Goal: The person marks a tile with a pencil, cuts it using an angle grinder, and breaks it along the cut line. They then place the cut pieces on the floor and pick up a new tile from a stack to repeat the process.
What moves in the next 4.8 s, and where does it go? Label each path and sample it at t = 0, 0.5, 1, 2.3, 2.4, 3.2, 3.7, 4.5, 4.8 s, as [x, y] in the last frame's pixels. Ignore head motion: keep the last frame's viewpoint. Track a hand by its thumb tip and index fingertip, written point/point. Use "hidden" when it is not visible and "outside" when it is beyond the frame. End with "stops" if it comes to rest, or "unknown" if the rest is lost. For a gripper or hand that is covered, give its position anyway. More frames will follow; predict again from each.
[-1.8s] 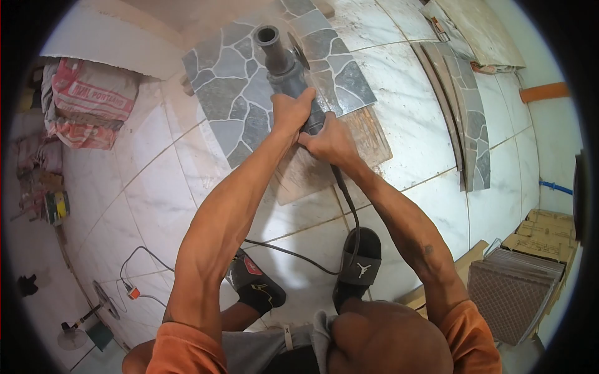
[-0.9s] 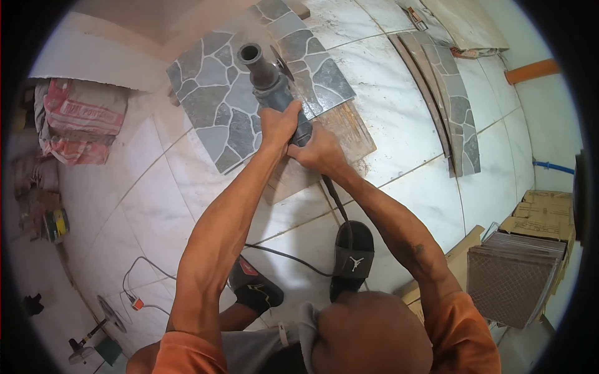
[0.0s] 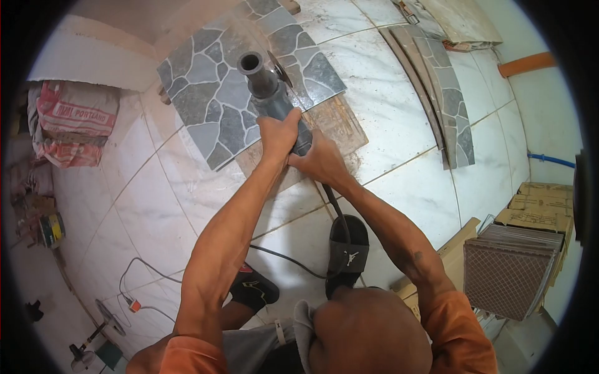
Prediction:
angle grinder: [273, 103] [271, 97] [278, 111] [290, 128] [288, 126] [288, 126] [292, 130] [294, 134] [292, 136]
left hand: [295, 111]/[285, 117] [295, 106]/[278, 113] [297, 117]/[295, 128] [312, 134]/[297, 135] [310, 132]/[294, 134] [310, 132]/[290, 134] [312, 135]/[293, 137] [315, 141]/[296, 144] [314, 141]/[302, 141]
right hand: [290, 157]/[311, 140] [286, 152]/[307, 135] [294, 165]/[314, 151] [307, 179]/[325, 166] [306, 178]/[324, 164] [305, 177]/[322, 164] [307, 180]/[325, 167] [308, 185]/[326, 170] [306, 189]/[325, 169]

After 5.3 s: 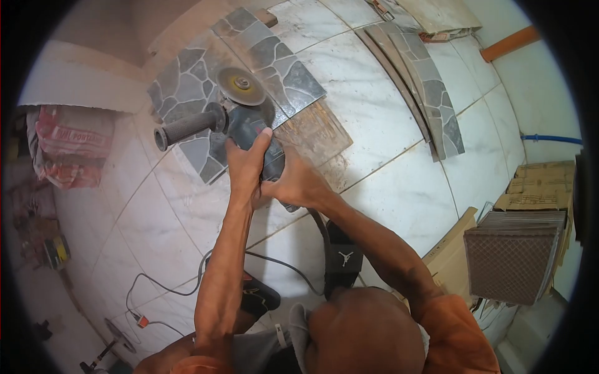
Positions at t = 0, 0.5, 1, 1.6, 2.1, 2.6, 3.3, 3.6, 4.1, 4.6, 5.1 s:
angle grinder: [248, 123] [251, 117] [324, 37] [332, 25] [314, 29] [308, 33] stops
grey stone-pattern tile, cut piece: [199, 101] [199, 101] [199, 101] [199, 101] [199, 101] [209, 92] [211, 96] stops
narrow stone-pattern tile strip: [274, 60] [274, 60] [274, 60] [274, 60] [274, 60] [274, 60] [269, 60] [269, 58] [268, 59] [266, 49] [390, 41]
left hand: [266, 131]/[253, 130] [270, 122]/[264, 125] [206, 157]/[194, 158] [203, 177]/[193, 171] [195, 187]/[186, 181] [213, 170]/[198, 155] [221, 174]/[202, 157] stops
right hand: [266, 184]/[284, 158] [273, 178]/[294, 151] [331, 78]/[356, 66] [345, 56]/[361, 44] [326, 55]/[339, 42] [315, 57]/[334, 43] [294, 70]/[310, 65] [292, 71]/[310, 73] [291, 68]/[311, 72] [293, 49]/[312, 53] [432, 66]/[436, 88]

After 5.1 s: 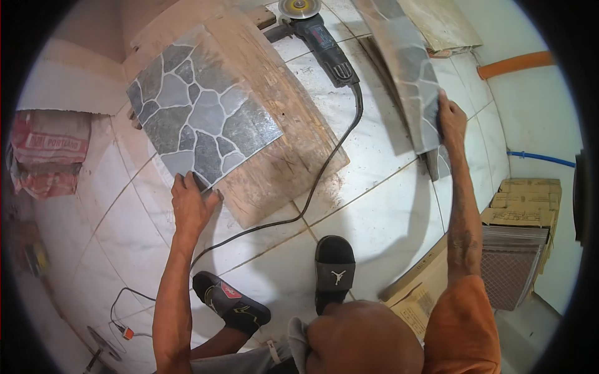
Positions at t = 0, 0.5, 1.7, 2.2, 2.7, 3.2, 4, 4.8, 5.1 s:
angle grinder: [321, 43] [321, 43] [313, 37] [311, 38] [309, 46] stops
grey stone-pattern tile, cut piece: [200, 108] [200, 109] [198, 111] [198, 111] [198, 111] [191, 113] [161, 109] [155, 118] [152, 134]
narrow stone-pattern tile strip: [410, 65] [426, 95] [416, 92] stops
left hand: [215, 195]/[187, 174] [214, 194]/[188, 173] [181, 226]/[159, 201] [136, 239]/[120, 215] [158, 160]/[168, 169] [166, 174]/[177, 180] [106, 166]/[114, 178] [104, 159]/[119, 166] [112, 174]/[124, 191]
right hand: [441, 91]/[440, 111] [450, 115]/[450, 133] [313, 63]/[334, 51] [312, 61]/[337, 55] [269, 83]/[288, 75] [270, 131]/[282, 138] [218, 110]/[215, 115] [199, 136]/[197, 136] [205, 167]/[203, 171]

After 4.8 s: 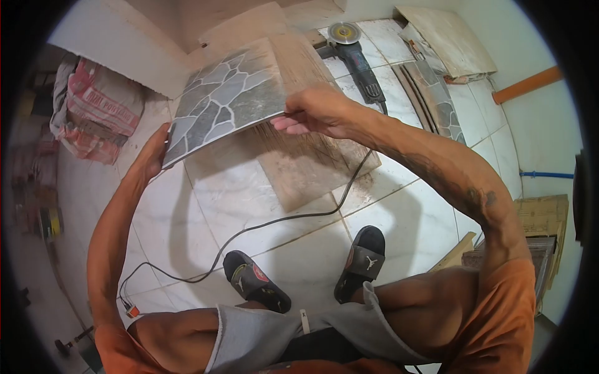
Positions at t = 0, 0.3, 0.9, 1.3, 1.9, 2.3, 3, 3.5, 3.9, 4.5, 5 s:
grey stone-pattern tile, cut piece: [227, 97] [224, 109] [170, 195] [159, 195] [165, 188] [169, 185] [168, 180] [174, 195] stops
grey stone-pattern tile, whole: [539, 266] [539, 266] [539, 266] [539, 266] [539, 266] [539, 266] [539, 266] [539, 266] [494, 276] [491, 278] [494, 282]
left hand: [170, 121]/[181, 133] [174, 136]/[179, 157] [145, 231]/[152, 247] [139, 230]/[146, 242] [152, 226]/[153, 233] [161, 223]/[159, 230] [165, 220]/[160, 224] [264, 250]/[262, 242] [265, 257]/[263, 247] [252, 256]/[251, 246] [255, 253]/[254, 245]
right hand: [286, 106]/[280, 108] [285, 131]/[280, 135] [218, 223]/[223, 221] [202, 215]/[206, 216] [209, 213]/[207, 198] [214, 216]/[210, 194] [216, 213]/[216, 209] [432, 150]/[431, 136] [534, 266]/[541, 264] [528, 267]/[535, 267] [524, 276]/[534, 277]

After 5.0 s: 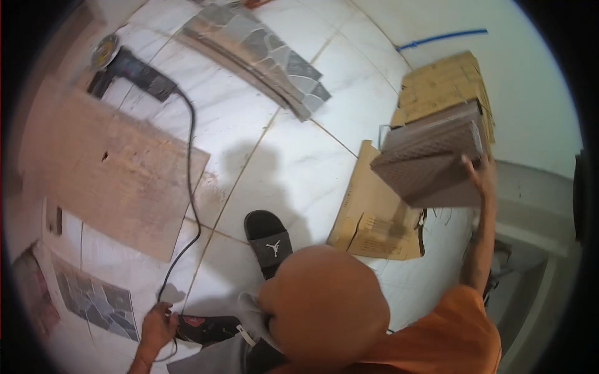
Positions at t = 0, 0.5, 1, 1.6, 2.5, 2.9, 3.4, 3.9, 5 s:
grey stone-pattern tile, whole: [432, 176] [439, 188] [445, 174] hidden [91, 279] [67, 355] hidden hidden [47, 304]
left hand: [175, 316]/[169, 307] [146, 304]/[143, 296] [106, 256]/[117, 254] unknown
right hand: [467, 158]/[480, 153] [464, 206]/[463, 193] [541, 223]/[550, 193] unknown

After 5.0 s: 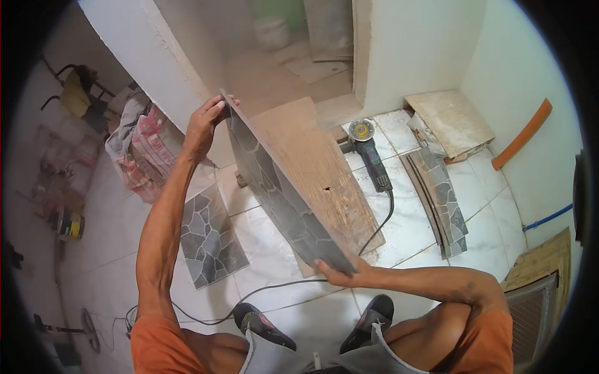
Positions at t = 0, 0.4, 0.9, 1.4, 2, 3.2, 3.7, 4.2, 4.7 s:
grey stone-pattern tile, whole: [276, 192] [269, 198] [280, 191] [292, 192] stops
left hand: [220, 102]/[232, 98] [196, 138]/[201, 135] [210, 153]/[213, 159] [231, 172]/[231, 179] [236, 175]/[237, 182] [250, 217]/[245, 226] [248, 215]/[242, 225] [253, 217]/[244, 227] [254, 215]/[251, 226]
right hand: [318, 266]/[317, 256] [322, 240]/[323, 235] [329, 166]/[341, 175] [325, 161]/[338, 160] [335, 174]/[342, 171] [339, 231]/[352, 217] [350, 231]/[360, 214] [352, 218]/[358, 199] [351, 226]/[355, 201]

